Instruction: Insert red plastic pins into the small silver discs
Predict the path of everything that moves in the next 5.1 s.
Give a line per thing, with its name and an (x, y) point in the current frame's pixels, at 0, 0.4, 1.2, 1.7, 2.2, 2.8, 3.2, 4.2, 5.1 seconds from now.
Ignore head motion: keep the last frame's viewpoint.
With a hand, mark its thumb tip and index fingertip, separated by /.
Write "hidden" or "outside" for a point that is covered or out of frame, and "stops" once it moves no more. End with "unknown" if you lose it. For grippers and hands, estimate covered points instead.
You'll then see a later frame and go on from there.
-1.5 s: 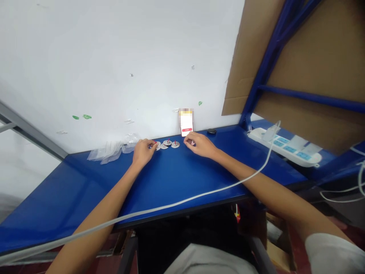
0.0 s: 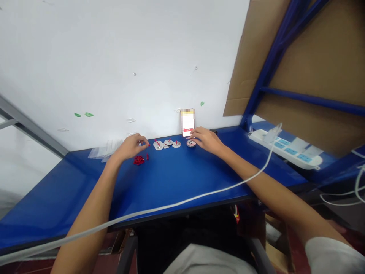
small silver disc: (191, 142) (182, 142) (178, 149) (178, 150) (177, 151) (176, 148) (176, 149) (169, 149) (170, 146)
red plastic pin: (147, 143) (157, 143) (175, 148) (176, 150) (176, 150) (177, 146) (175, 148) (169, 147) (169, 145)
left hand: (148, 146)/(148, 147) (159, 141)/(156, 143) (174, 149)/(175, 148) (175, 151)/(177, 152) (175, 152)/(175, 152) (179, 151)/(177, 151) (176, 149)/(177, 152) (169, 147)/(170, 147) (145, 152)/(146, 153)
right hand: (192, 139)/(189, 141) (187, 144)/(182, 144) (180, 152)/(174, 148) (180, 152)/(174, 150) (181, 153)/(174, 150) (178, 153)/(177, 147) (180, 150)/(179, 150) (186, 145)/(183, 145) (195, 148)/(190, 146)

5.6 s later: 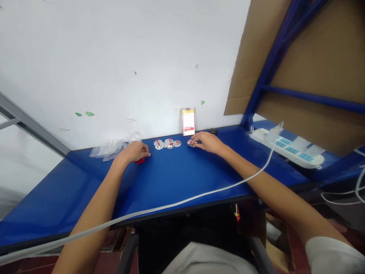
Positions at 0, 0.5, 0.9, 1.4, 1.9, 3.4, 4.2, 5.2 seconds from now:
small silver disc: (190, 142) (190, 142) (181, 145) (178, 152) (177, 153) (178, 157) stops
red plastic pin: (149, 156) (149, 156) (163, 148) (174, 151) hidden hidden hidden hidden
left hand: (151, 156)/(147, 157) (147, 157)/(147, 157) (163, 149)/(162, 150) (179, 152)/(178, 151) (179, 156)/(180, 153) (179, 159)/(180, 156) (180, 159)/(181, 158) (182, 160)/(181, 160)
right hand: (193, 145)/(190, 145) (192, 143)/(191, 144) (183, 145)/(183, 145) (181, 150)/(180, 149) (180, 152)/(181, 151) stops

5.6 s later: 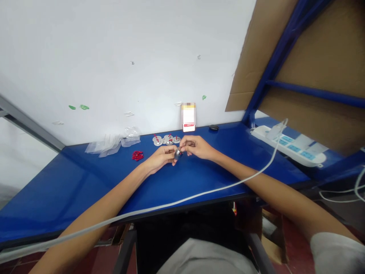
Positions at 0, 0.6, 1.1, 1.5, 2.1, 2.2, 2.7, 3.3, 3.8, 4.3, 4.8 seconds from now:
small silver disc: (177, 154) (178, 155) (178, 153) (175, 146) (175, 146) (175, 147) (182, 153) (160, 141) (164, 143) stops
red plastic pin: hidden hidden hidden hidden hidden hidden (182, 150) (159, 139) (163, 141) stops
left hand: (180, 156)/(179, 156) (180, 155)/(178, 156) (180, 153)/(178, 156) (178, 148)/(177, 149) (179, 148)/(179, 149) (177, 145)/(180, 147) (182, 152)/(182, 152) (158, 140)/(159, 142) (163, 142)/(165, 141) (140, 152)/(139, 151) (137, 151)/(140, 151)
right hand: (180, 150)/(181, 149) (179, 152)/(182, 150) (179, 150)/(180, 148) (179, 149)/(176, 147) (181, 148)/(177, 148) (181, 146)/(178, 146) (184, 147)/(180, 149) (188, 139)/(185, 140) (188, 140)/(185, 141) (191, 143)/(189, 140) (192, 141)/(192, 142)

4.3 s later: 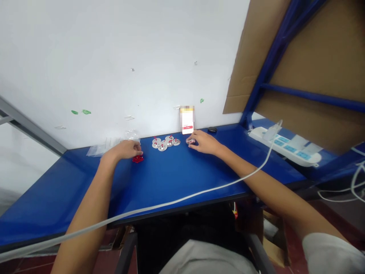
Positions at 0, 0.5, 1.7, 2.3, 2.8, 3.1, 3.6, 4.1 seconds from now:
small silver disc: (190, 141) (190, 141) (176, 148) (175, 147) (176, 147) (176, 148) stops
red plastic pin: hidden (138, 152) (171, 147) (170, 143) (173, 146) (175, 147) stops
left hand: (141, 155)/(140, 154) (137, 153)/(140, 154) (172, 146)/(171, 147) (172, 145)/(170, 146) (174, 148)/(175, 147) (174, 148)/(176, 147) (174, 149)/(176, 148) (174, 149)/(175, 150)
right hand: (190, 145)/(188, 142) (191, 143)/(191, 144) (181, 147)/(178, 149) (181, 151)/(177, 149) stops

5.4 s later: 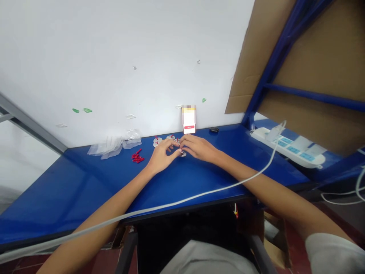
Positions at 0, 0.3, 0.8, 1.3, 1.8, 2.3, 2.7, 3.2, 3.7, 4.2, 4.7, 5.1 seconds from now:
small silver disc: (182, 153) (181, 153) (162, 142) (156, 144) (156, 146) (156, 146) hidden hidden hidden hidden hidden hidden
red plastic pin: (181, 151) (180, 150) (162, 140) (156, 142) (156, 145) (156, 145) hidden hidden hidden hidden hidden hidden
small silver disc: hidden hidden hidden hidden (191, 141) (191, 140) (180, 145) (178, 148) stops
red plastic pin: hidden hidden hidden hidden hidden (144, 142) (174, 145) (176, 146) (176, 147) (177, 148) hidden hidden
left hand: (180, 149)/(179, 147) (181, 152)/(180, 153) (164, 140)/(165, 140) (154, 136)/(155, 138) (141, 149)/(137, 150) (146, 142)/(144, 143) (175, 147)/(177, 147) (177, 147)/(177, 144) (177, 149)/(178, 149) (180, 150)/(179, 149) stops
right hand: (183, 148)/(180, 150) (183, 149)/(179, 150) (187, 143)/(184, 143) (189, 142)/(186, 143) (193, 144)/(190, 145) (193, 137)/(189, 139) (184, 148)/(180, 147) (181, 151)/(176, 146) (180, 152)/(176, 144) (181, 152)/(175, 144) (180, 152)/(175, 147) (181, 150)/(177, 148)

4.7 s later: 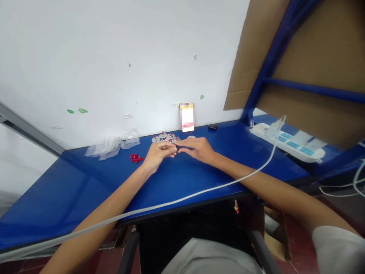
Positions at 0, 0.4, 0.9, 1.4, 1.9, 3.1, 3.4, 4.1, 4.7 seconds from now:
small silver disc: (176, 148) (177, 148) (179, 150) (177, 153) (179, 151) (154, 146) (154, 146) (154, 146) hidden
red plastic pin: hidden hidden hidden (179, 152) (180, 149) (156, 144) (156, 144) (156, 144) hidden
small silver disc: (192, 137) (192, 137) (192, 137) (192, 137) (192, 137) (192, 137) (192, 137) (191, 139) (185, 141)
red plastic pin: hidden hidden hidden hidden hidden hidden hidden (135, 149) (165, 149)
left hand: (179, 149)/(176, 149) (179, 148)/(177, 148) (177, 144)/(181, 148) (179, 149)/(171, 156) (179, 150)/(176, 148) (143, 139)/(142, 141) (134, 154)/(136, 154) (139, 149)/(137, 149) (166, 151)/(165, 146)
right hand: (179, 151)/(174, 145) (180, 149)/(176, 147) (184, 149)/(181, 149) (184, 150)/(182, 151) (184, 149)/(184, 148) (192, 139)/(189, 136) unknown

